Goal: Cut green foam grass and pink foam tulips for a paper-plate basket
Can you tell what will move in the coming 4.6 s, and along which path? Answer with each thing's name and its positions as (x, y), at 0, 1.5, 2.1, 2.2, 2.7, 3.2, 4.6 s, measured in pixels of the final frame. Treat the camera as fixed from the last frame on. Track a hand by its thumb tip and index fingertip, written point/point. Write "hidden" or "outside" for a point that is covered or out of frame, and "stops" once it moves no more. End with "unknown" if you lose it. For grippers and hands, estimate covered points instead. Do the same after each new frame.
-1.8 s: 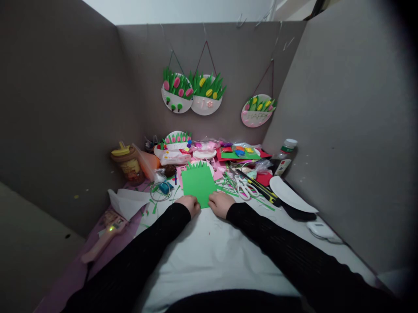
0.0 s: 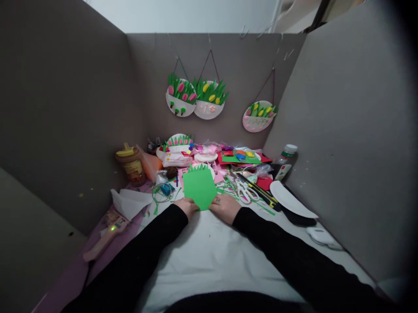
left hand: (194, 209)/(198, 210) (188, 205)/(186, 209) (184, 207)/(185, 205) (184, 208)/(187, 203) (186, 208)/(183, 209) (179, 204)/(182, 205) (196, 208)/(195, 212)
right hand: (212, 208)/(211, 209) (211, 203)/(213, 206) (211, 204)/(216, 204) (211, 204)/(216, 204) (212, 209)/(211, 210) (223, 201)/(219, 202) (209, 207)/(210, 210)

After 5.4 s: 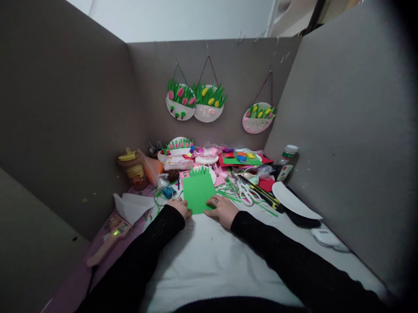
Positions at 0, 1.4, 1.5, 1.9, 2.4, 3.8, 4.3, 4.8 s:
yellow and black utility knife: (267, 198) (232, 205) (233, 208) (237, 204) (237, 204) (238, 202) (234, 206) (241, 198)
left hand: (191, 211)/(188, 213) (193, 211)/(201, 211) (194, 211)/(202, 211) (196, 212)/(202, 208) (195, 213)/(203, 209) (194, 211)/(201, 208) (197, 215)/(200, 214) (195, 216)/(195, 214)
right hand: (210, 213)/(205, 213) (228, 212)/(222, 199) (230, 213)/(222, 199) (233, 207)/(224, 201) (232, 207)/(223, 204) (235, 205)/(225, 201) (230, 209)/(221, 206) (234, 199)/(227, 196)

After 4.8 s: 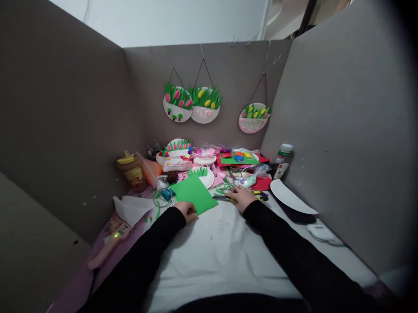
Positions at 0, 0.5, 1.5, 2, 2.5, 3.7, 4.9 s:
narrow green strip: hidden hidden hidden hidden hidden (203, 203) (201, 192)
yellow and black utility knife: (239, 197) (236, 200) (231, 202) (230, 204) (225, 208) (270, 202) (270, 202)
left hand: (195, 216)/(194, 214) (196, 213)/(199, 212) (194, 218)/(200, 216) (194, 217)/(199, 216) (192, 217)/(201, 212) (198, 213)/(195, 213) (201, 206)/(200, 210)
right hand: (232, 199)/(225, 195) (231, 204)/(223, 201) (227, 205)/(219, 203) (225, 207)/(217, 205) (217, 214)/(209, 212) (220, 200)/(213, 192) (244, 193)/(247, 192)

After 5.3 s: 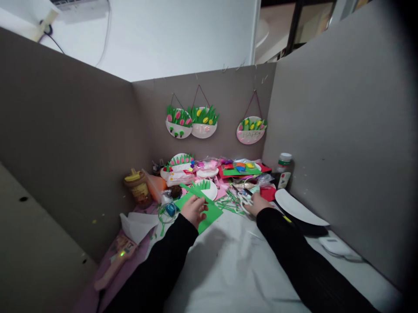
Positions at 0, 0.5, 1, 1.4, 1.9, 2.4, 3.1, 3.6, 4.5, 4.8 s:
narrow green strip: (195, 193) (186, 194) (179, 193) (179, 193) (180, 193) (181, 191) (182, 189) (183, 189) (187, 190) (189, 190)
white-handled scissors: (245, 201) (215, 212) (212, 220) stops
left hand: (207, 198)/(201, 202) (199, 197)/(193, 197) (193, 195)/(188, 196) (194, 196)/(188, 195) (195, 197)/(188, 194) (196, 196)/(192, 198) (195, 196)/(195, 203) stops
right hand: (244, 205)/(251, 200) (221, 222)/(221, 218) (224, 238)/(221, 228) (228, 238)/(222, 229) (227, 237)/(221, 230) (226, 236)/(222, 228) stops

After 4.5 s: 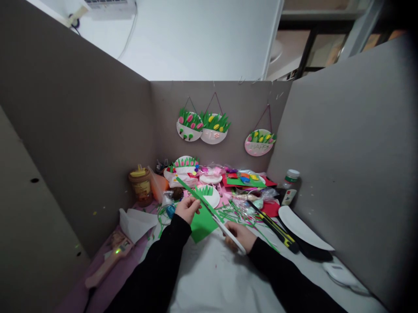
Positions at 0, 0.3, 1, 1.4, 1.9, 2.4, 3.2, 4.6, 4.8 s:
narrow green strip: (193, 192) (195, 193) (196, 194) (197, 194) (197, 195) (199, 198) (200, 200) (203, 204) (204, 205)

